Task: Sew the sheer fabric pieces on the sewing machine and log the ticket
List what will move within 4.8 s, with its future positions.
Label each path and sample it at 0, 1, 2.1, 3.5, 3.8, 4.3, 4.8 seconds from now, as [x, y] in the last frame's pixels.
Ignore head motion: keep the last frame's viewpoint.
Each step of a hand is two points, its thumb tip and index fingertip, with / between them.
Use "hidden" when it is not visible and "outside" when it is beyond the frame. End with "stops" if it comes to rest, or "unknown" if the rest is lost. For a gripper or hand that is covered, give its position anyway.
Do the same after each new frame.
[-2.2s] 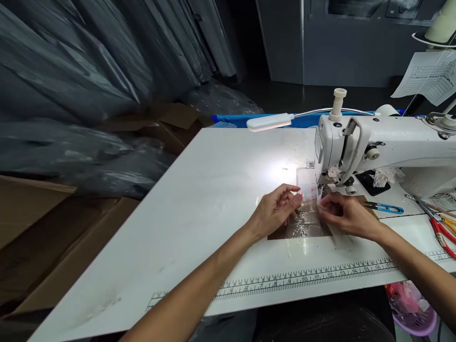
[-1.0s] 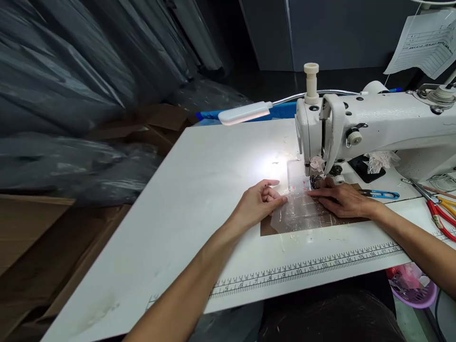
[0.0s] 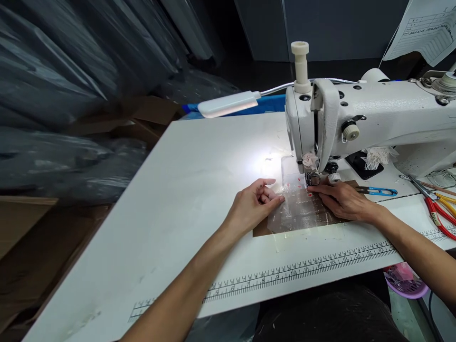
sheer white fabric piece: [294, 207] [300, 202] [300, 201] [300, 200] stops
left hand: [285, 196]/[278, 183] [301, 194]/[302, 193] [303, 196]/[305, 183] [305, 198]/[308, 184] [304, 197]/[308, 184] [305, 197]/[307, 184] [304, 206]/[307, 198]
right hand: [320, 195]/[305, 190] [323, 207]/[307, 208] [318, 204]/[306, 199] stops

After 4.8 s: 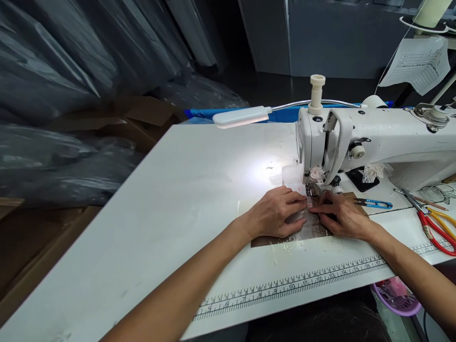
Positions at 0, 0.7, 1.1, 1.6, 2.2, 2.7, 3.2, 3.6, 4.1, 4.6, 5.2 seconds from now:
sheer white fabric piece: [299, 207] [298, 203] [297, 197] [296, 192] [300, 197] [300, 199] [302, 195] [300, 196] [298, 192] [297, 191] [296, 189]
left hand: [305, 217]/[307, 209] [306, 211]/[305, 199] [306, 203]/[304, 193] unknown
right hand: [318, 214]/[307, 211] [318, 211]/[305, 206] [318, 209]/[307, 204] [321, 207]/[308, 198] [328, 200]/[315, 198] [313, 211]/[311, 213] [322, 202]/[313, 200] [320, 207]/[308, 201] [319, 210]/[306, 204] [317, 209]/[306, 201] [317, 207]/[305, 200]

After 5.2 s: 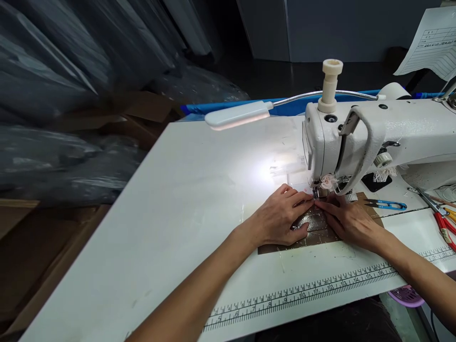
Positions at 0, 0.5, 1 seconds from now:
right hand: [326, 210]/[313, 202] [334, 207]/[329, 210] [338, 190]/[341, 203]

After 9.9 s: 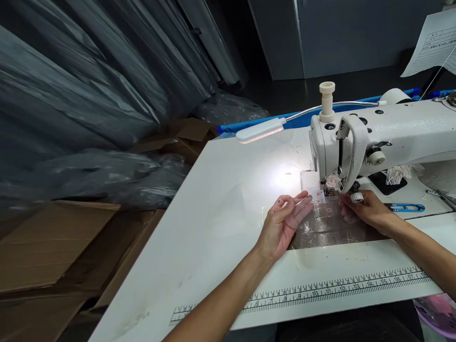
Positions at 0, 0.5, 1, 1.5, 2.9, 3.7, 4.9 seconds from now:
sheer white fabric piece: [321, 219] [318, 219] [324, 229] [317, 223] [319, 219] [319, 214] [321, 215]
left hand: [299, 197]/[289, 204] [296, 194]/[291, 197] [320, 229]/[321, 214] [312, 219]/[305, 204] [313, 215]/[304, 203] [323, 207]/[324, 194] [325, 214]/[327, 198]

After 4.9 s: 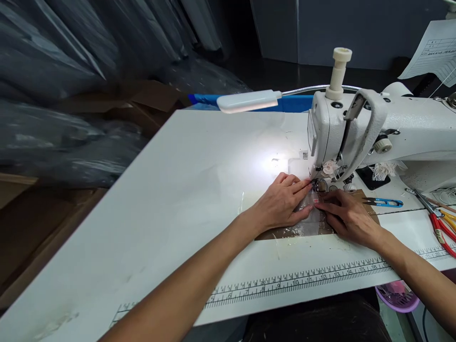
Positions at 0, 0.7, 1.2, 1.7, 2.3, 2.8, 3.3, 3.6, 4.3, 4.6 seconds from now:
sheer white fabric piece: [307, 206] [307, 204] [307, 200] [309, 195] [307, 197] [309, 197] [308, 192] [305, 190] [304, 188] [304, 185]
left hand: [312, 205]/[315, 189] [312, 214]/[315, 201] [313, 211]/[313, 198] [310, 205]/[313, 193] [305, 218]/[310, 211] [311, 218]/[314, 217] [314, 225]/[314, 224] [308, 224]/[314, 220] [305, 220]/[315, 207] [307, 217]/[315, 201]
right hand: [327, 212]/[312, 206] [328, 211]/[314, 206] [327, 212]/[312, 205] [333, 204]/[317, 196] [335, 195]/[324, 200] [328, 206]/[313, 202] [328, 210]/[312, 206] [327, 208]/[312, 203] stops

